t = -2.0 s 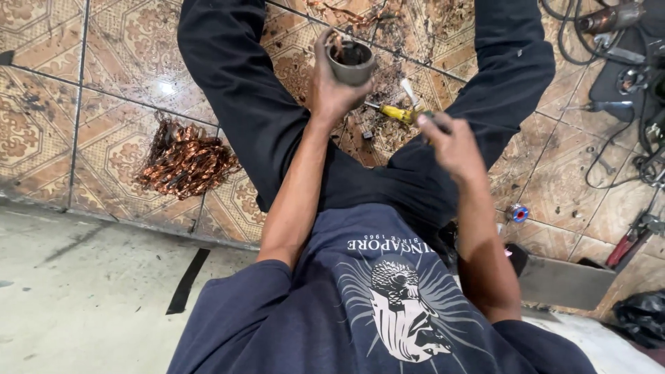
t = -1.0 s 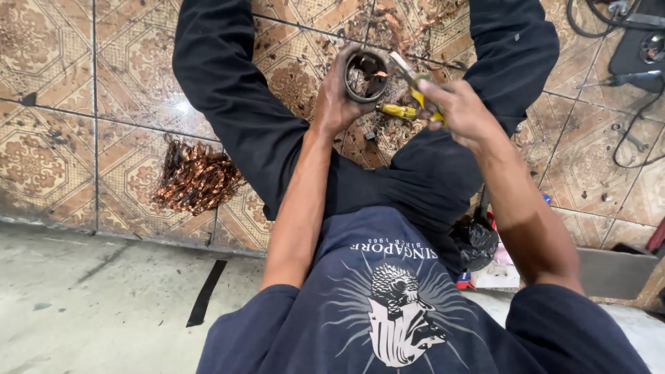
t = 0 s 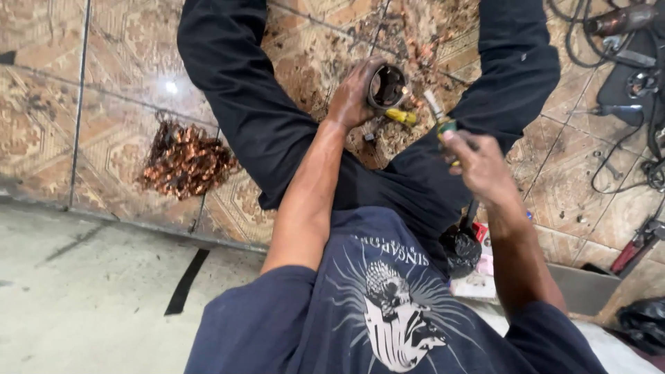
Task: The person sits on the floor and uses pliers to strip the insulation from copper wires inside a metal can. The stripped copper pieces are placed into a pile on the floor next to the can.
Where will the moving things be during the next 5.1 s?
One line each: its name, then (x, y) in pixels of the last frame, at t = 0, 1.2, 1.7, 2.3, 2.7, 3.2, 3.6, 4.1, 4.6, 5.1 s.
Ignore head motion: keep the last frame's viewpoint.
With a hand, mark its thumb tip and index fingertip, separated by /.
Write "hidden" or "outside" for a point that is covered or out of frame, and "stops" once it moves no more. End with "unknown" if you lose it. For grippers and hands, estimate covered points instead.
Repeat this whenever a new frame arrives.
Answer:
cylindrical metal motor housing: (386, 86) (355, 60) (356, 61) (358, 62) (357, 62) (354, 66) (369, 57) (358, 61) (355, 57) (362, 63)
yellow and green pliers: (443, 125) (420, 77) (434, 104) (380, 75) (380, 81) (380, 90) (394, 84) (393, 79) (387, 75) (406, 66)
left hand: (388, 104)/(386, 58) (378, 76)/(343, 37) (378, 82)/(344, 39) (378, 72)/(344, 35) (355, 84)/(342, 36) (353, 89)/(344, 37) (382, 80)/(365, 31) (356, 92)/(360, 34) (350, 89)/(345, 28) (371, 80)/(355, 35)
right hand: (445, 130)/(440, 153) (425, 74)/(419, 83) (442, 98)/(432, 103) (372, 83)/(383, 87) (368, 87)/(379, 96) (384, 82)/(389, 93) (401, 76)/(396, 102) (384, 84)/(394, 93) (382, 90)/(393, 86) (400, 74)/(416, 77)

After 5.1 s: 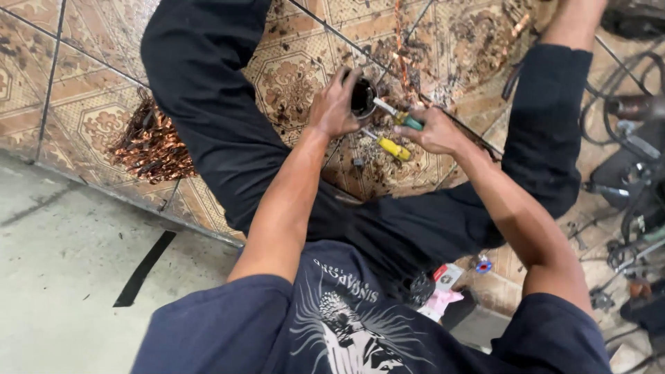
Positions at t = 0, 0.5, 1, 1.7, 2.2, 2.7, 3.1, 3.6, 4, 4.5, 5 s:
cylindrical metal motor housing: (361, 98) (353, 112) (364, 112) (373, 103) (368, 102) (359, 99) (359, 96) (376, 144) (372, 166) (372, 176) (380, 185)
yellow and green pliers: (402, 117) (402, 123) (393, 140) (398, 90) (407, 150) (408, 139) (408, 129) (416, 127) (405, 123) (401, 121) (397, 123)
long twisted copper strip: hidden (410, 78) (401, 87) (469, 101) (458, 111) (458, 111) (454, 107) (456, 90) (440, 67) (442, 84) (457, 95)
left hand: (366, 116)/(359, 69) (369, 125)/(357, 82) (350, 122)/(360, 80) (356, 127)/(368, 78) (376, 130)/(370, 76) (376, 136)/(356, 78) (382, 113)/(370, 71) (412, 154)/(383, 98) (400, 175)/(357, 117) (382, 185)/(337, 121) (370, 191)/(332, 128)
right hand: (393, 128)/(411, 128) (391, 139)/(410, 147) (380, 154)/(395, 168) (388, 93)/(388, 120) (411, 146)/(400, 154) (407, 136)/(398, 151) (403, 131)/(399, 148) (407, 133)/(396, 140) (405, 132)/(403, 147) (409, 130)/(415, 134) (414, 131)/(428, 121)

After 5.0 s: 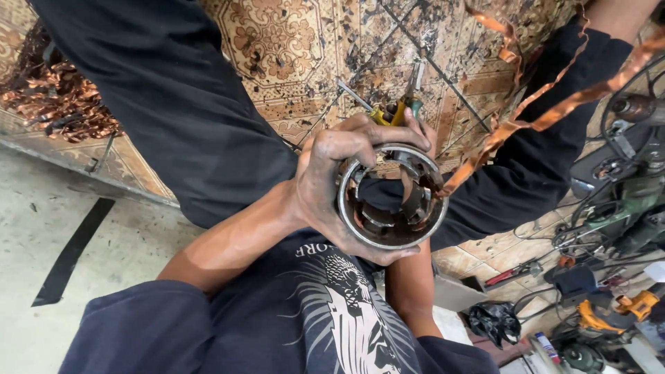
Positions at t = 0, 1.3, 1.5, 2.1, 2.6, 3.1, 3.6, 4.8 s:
cylindrical metal motor housing: (393, 196) (395, 70) (380, 66) stops
yellow and green pliers: (410, 101) (401, 130) (394, 130) (391, 135) (398, 151) (400, 145) (402, 145) (385, 148)
bundle of crimped copper wire: (56, 93) (56, 93) (56, 93) (80, 109) (72, 141) (54, 170) (74, 144) (68, 165)
long twisted copper strip: (540, 121) outside outside stops
left hand: (407, 248)/(372, 162) (396, 121)/(384, 61) (243, 117)/(218, 90) (100, 149)/(48, 103) (60, 162)/outside outside (48, 160)/(10, 133) (53, 161)/(61, 130)
right hand: (430, 116)/(447, 104) (401, 119)/(396, 131) (393, 125)/(386, 126) (388, 128)/(386, 133) (394, 143)/(395, 139) (394, 138)/(394, 146) (396, 139)/(395, 146) (374, 146)/(380, 145)

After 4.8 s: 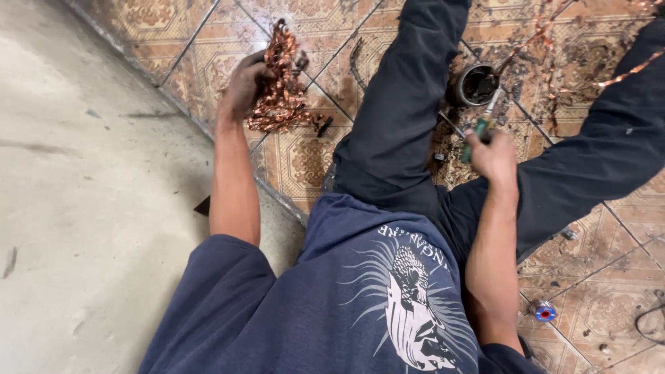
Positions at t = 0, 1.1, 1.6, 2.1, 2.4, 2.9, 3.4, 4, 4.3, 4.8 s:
yellow and green pliers: (480, 127) (456, 118) stops
bundle of crimped copper wire: (276, 83) (264, 92) (264, 91) (265, 92) (266, 90) (268, 91) (274, 96) (277, 100) (274, 96) (266, 87)
left hand: (274, 75)/(283, 62) (265, 121)/(265, 88) (225, 75)/(220, 63) (255, 73)/(243, 58) (284, 129)/(268, 112) (286, 130)/(286, 126) (313, 136)/(297, 117) (321, 152)/(317, 131) (316, 144)/(309, 124) (295, 132)/(277, 96)

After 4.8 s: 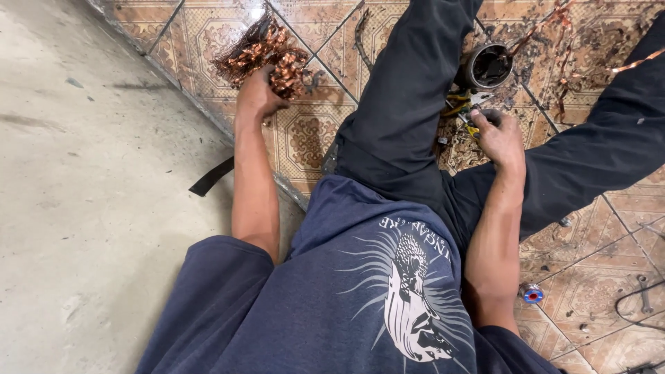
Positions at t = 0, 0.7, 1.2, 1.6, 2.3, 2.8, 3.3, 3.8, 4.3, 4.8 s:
bundle of crimped copper wire: (266, 57) (275, 57) (272, 56) (277, 77) (285, 83) (294, 73) (297, 90) (290, 90) stops
left hand: (295, 108)/(276, 68) (263, 72)/(256, 51) (267, 68)/(253, 43) (279, 50)/(254, 28) (308, 119)/(272, 43) (308, 105)/(279, 56) (315, 117)/(286, 50) (502, 42)/(505, 35) (504, 75)/(495, 84) (513, 82)/(501, 89)
right hand: (473, 110)/(474, 116) (473, 109)/(472, 117) (473, 109)/(470, 119) (473, 110)/(472, 116) (471, 106)/(469, 113) (477, 104)/(476, 107) (482, 108)/(478, 110) (488, 100)/(488, 97) (484, 104)/(485, 92) (487, 115)/(479, 116)

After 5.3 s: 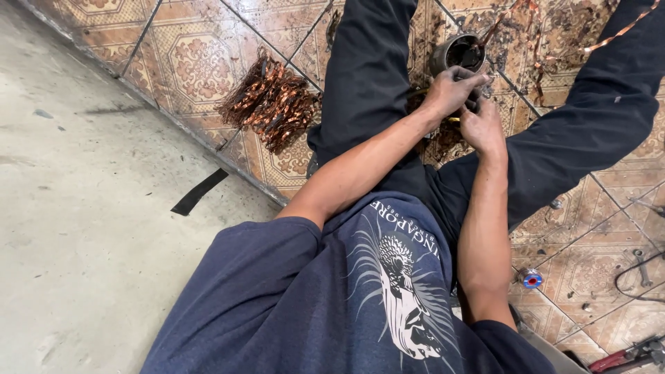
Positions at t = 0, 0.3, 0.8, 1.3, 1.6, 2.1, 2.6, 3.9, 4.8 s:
left hand: (488, 76)/(479, 83) (486, 77)/(477, 85) (485, 77)/(476, 86) (482, 78)/(473, 84) (483, 79)/(475, 85) (480, 74)/(471, 74) (476, 62)/(463, 64) (490, 66)/(478, 66) (486, 68)/(476, 67)
right hand: (467, 113)/(457, 102) (466, 113)/(456, 107) (465, 111)/(457, 99) (460, 105)/(457, 92) (460, 108)/(459, 103) (462, 100)/(460, 95) (470, 100)/(497, 87) (467, 98)/(475, 86) (466, 102)/(472, 90)

